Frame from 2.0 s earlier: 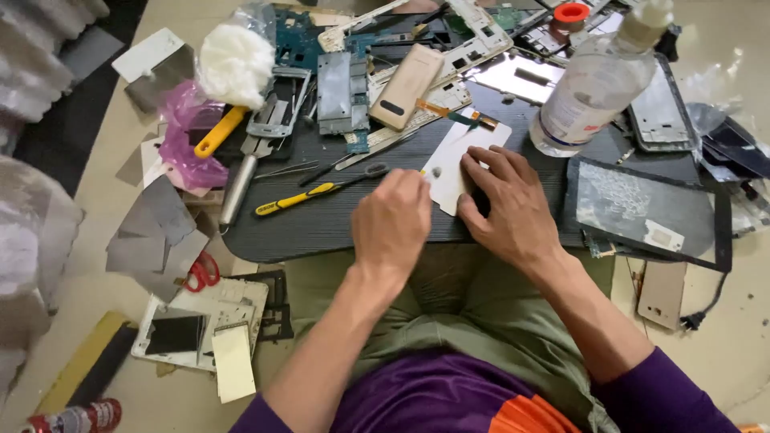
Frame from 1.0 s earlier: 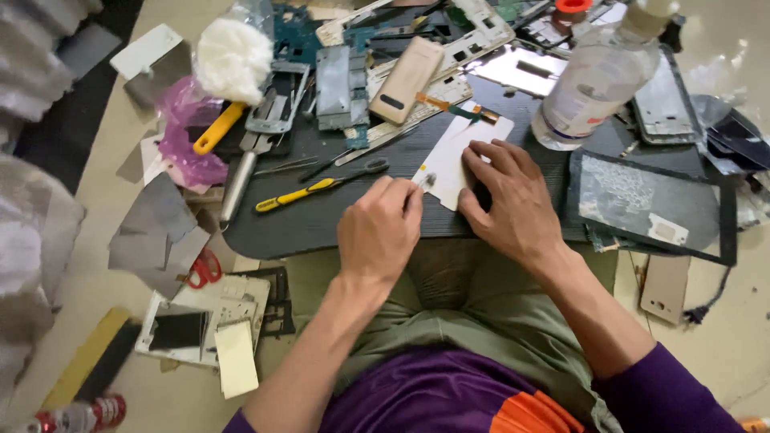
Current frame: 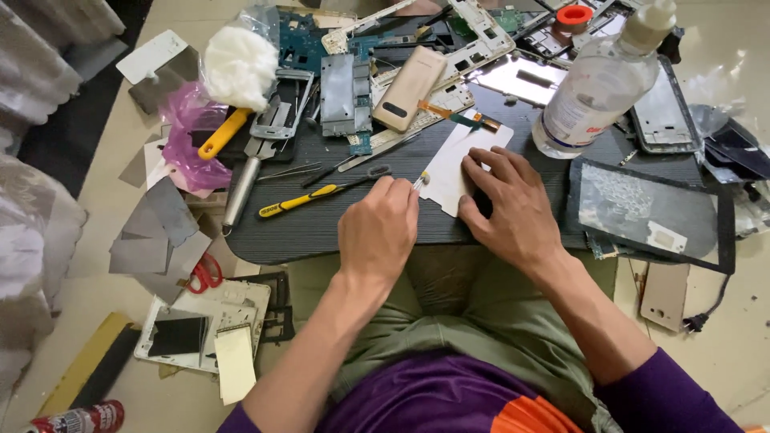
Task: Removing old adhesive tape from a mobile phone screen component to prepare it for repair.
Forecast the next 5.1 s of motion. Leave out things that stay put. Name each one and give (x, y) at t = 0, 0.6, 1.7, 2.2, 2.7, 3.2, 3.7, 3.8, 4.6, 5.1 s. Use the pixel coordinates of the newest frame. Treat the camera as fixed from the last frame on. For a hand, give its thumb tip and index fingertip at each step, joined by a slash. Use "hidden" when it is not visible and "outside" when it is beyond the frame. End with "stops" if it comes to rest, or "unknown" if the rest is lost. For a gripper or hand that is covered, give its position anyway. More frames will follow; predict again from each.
white phone screen panel with orange flex cable: (462, 162) (461, 162) (459, 162) (456, 187) (455, 192) (457, 190) (454, 191) (454, 192) (451, 214) (450, 215)
metal tweezers with small cotton wad: (416, 184) (418, 184) (416, 185) (423, 199) (425, 200) (433, 172) (432, 185) (432, 185) (426, 179) (425, 189)
left hand: (411, 192)/(406, 197) (412, 190)/(406, 193) (410, 193)/(402, 198) (415, 205)/(407, 211) (417, 206)/(408, 215) (427, 174)/(420, 180) (425, 188)/(419, 194) (425, 188)/(419, 194) (420, 183)/(416, 191) (419, 197)/(412, 204)
right hand: (462, 197)/(463, 159) (464, 197)/(462, 159) (465, 199)/(459, 160) (473, 212)/(456, 189) (447, 224)/(456, 203) (446, 220)/(457, 200) (466, 167)/(455, 147) (465, 167)/(454, 141) (454, 189)/(451, 149) (456, 192)/(449, 149)

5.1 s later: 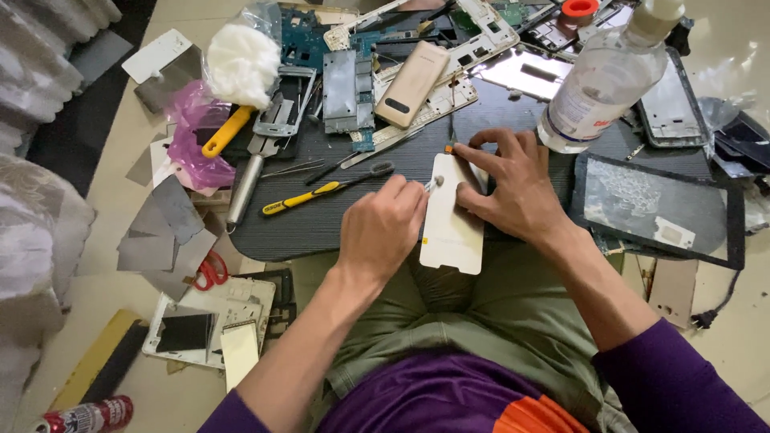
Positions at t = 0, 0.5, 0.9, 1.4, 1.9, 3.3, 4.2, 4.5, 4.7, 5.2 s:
metal tweezers with small cotton wad: (430, 185) (422, 215) (428, 179) (444, 172) (448, 172) (431, 180) (443, 183) (435, 176) (463, 185) (464, 172)
left hand: (423, 194)/(416, 201) (415, 222)/(404, 232) (420, 182)/(411, 192) (434, 176)/(430, 182) (443, 173)/(437, 182) (433, 184)/(422, 180) (438, 187)/(436, 192) (435, 178)/(430, 185) (463, 192)/(452, 195) (464, 176)/(453, 181)
right hand: (461, 188)/(454, 144) (458, 188)/(453, 146) (458, 189)/(453, 145) (454, 193)/(456, 145) (446, 227)/(452, 148) stops

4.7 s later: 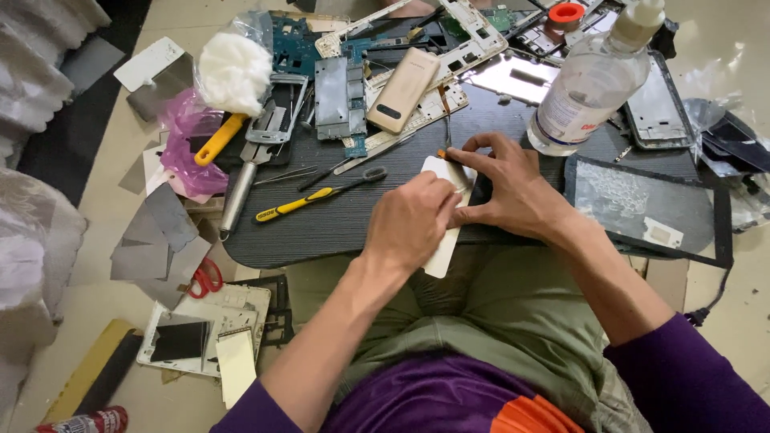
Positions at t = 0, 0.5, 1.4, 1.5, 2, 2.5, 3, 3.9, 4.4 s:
metal tweezers with small cotton wad: (457, 190) (458, 177) (443, 216) (441, 219) (447, 215) (438, 215) (454, 191) (449, 199) (451, 206)
left hand: (457, 197)/(447, 200) (459, 181)/(448, 186) (438, 214)/(429, 216) (437, 217)/(427, 220) (441, 213)/(433, 215) (434, 212)/(424, 217) (447, 190)/(441, 191) (445, 194)/(435, 198) (446, 202)/(436, 206)
right hand: (447, 227)/(448, 152) (442, 231)/(449, 152) (441, 249)/(448, 148) (443, 247)/(450, 148) (442, 249)/(448, 148) (443, 242)/(453, 149) (447, 245)/(449, 145) (444, 254)/(449, 144) (445, 255)/(455, 142)

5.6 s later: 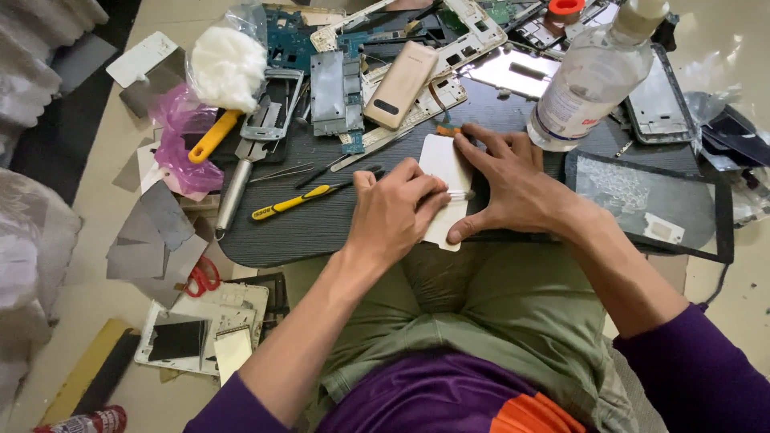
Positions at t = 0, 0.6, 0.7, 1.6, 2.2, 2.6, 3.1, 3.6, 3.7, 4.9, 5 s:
metal tweezers with small cotton wad: (455, 195) (439, 211) (434, 219) (420, 205) (436, 185) (448, 178) (428, 167) (448, 175) stops
left hand: (448, 195)/(443, 193) (432, 211)/(427, 208) (423, 217)/(421, 215) (416, 207)/(408, 208) (431, 185)/(422, 189) (444, 185)/(433, 183) (432, 171)/(423, 175) (442, 180)/(434, 188) (442, 179)/(433, 186) stops
right hand: (447, 250)/(454, 134) (444, 247)/(453, 136) (442, 245)/(453, 138) (442, 246)/(453, 138) (441, 245)/(452, 138) (442, 243)/(452, 137) (433, 220)/(458, 138) (459, 179)/(462, 150) (458, 180)/(459, 157) (461, 174)/(466, 167) (456, 179)/(463, 161)

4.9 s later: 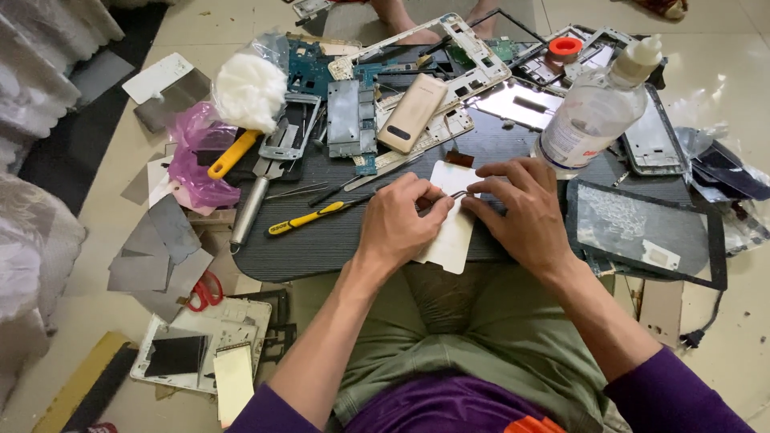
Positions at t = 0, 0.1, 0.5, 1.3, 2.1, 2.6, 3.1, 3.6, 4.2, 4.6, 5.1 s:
metal tweezers with small cotton wad: (455, 195) (454, 193) (431, 182) (440, 179) (441, 201) (428, 224) (425, 215) (423, 238) (415, 223) (427, 233) (406, 219)
left hand: (450, 201)/(441, 205) (447, 199)/(438, 204) (430, 185)/(427, 190) (438, 181)/(432, 186) (437, 203)/(426, 205) (423, 226)/(410, 230) (419, 219)/(409, 220) (416, 242)/(409, 248) (409, 233)/(402, 236) (419, 237)/(415, 243) (404, 228)/(396, 229)
right hand: (467, 198)/(472, 191) (463, 202)/(470, 185) (447, 212)/(477, 166) (442, 221)/(471, 165) (443, 221)/(474, 165) (443, 221)/(474, 164) (442, 220)/(474, 163) (445, 200)/(483, 159) stops

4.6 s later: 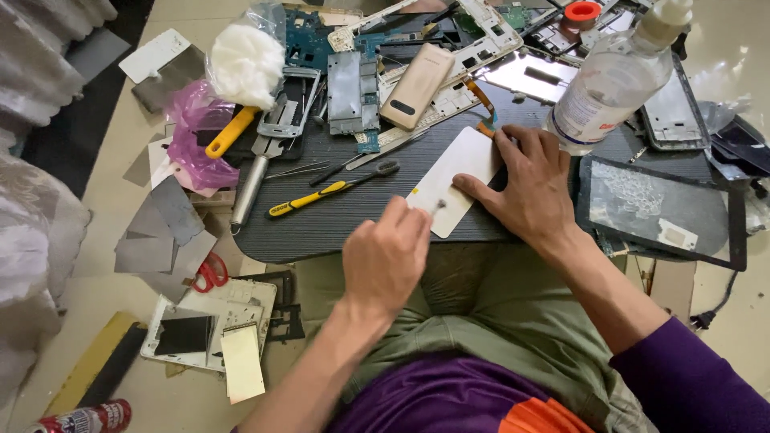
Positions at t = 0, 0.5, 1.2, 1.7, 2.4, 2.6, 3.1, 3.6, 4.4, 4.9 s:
white phone screen panel with orange flex cable: (455, 183) (455, 183) (456, 183) (448, 213) (449, 225) stops
metal tweezers with small cotton wad: (433, 213) (412, 199) (426, 209) (422, 186) (455, 168) (458, 171) (455, 166) (453, 164) (468, 171) (468, 169)
left hand: (426, 218)/(421, 224) (409, 208)/(401, 209) (419, 217)/(410, 220) (424, 192)/(414, 197) (451, 173)/(444, 177) (453, 173)/(448, 178) (451, 170)/(443, 172) (451, 171)/(442, 170) (466, 178)/(457, 177) (467, 176)/(456, 176)
right hand: (456, 180)/(495, 135) (455, 180)/(497, 132) (457, 179)/(497, 131) (451, 212)/(478, 156) (443, 226)/(479, 163) (445, 225)/(478, 162) (443, 225)/(479, 161) (444, 224)/(478, 163) (450, 220)/(483, 178) (450, 219)/(481, 176)

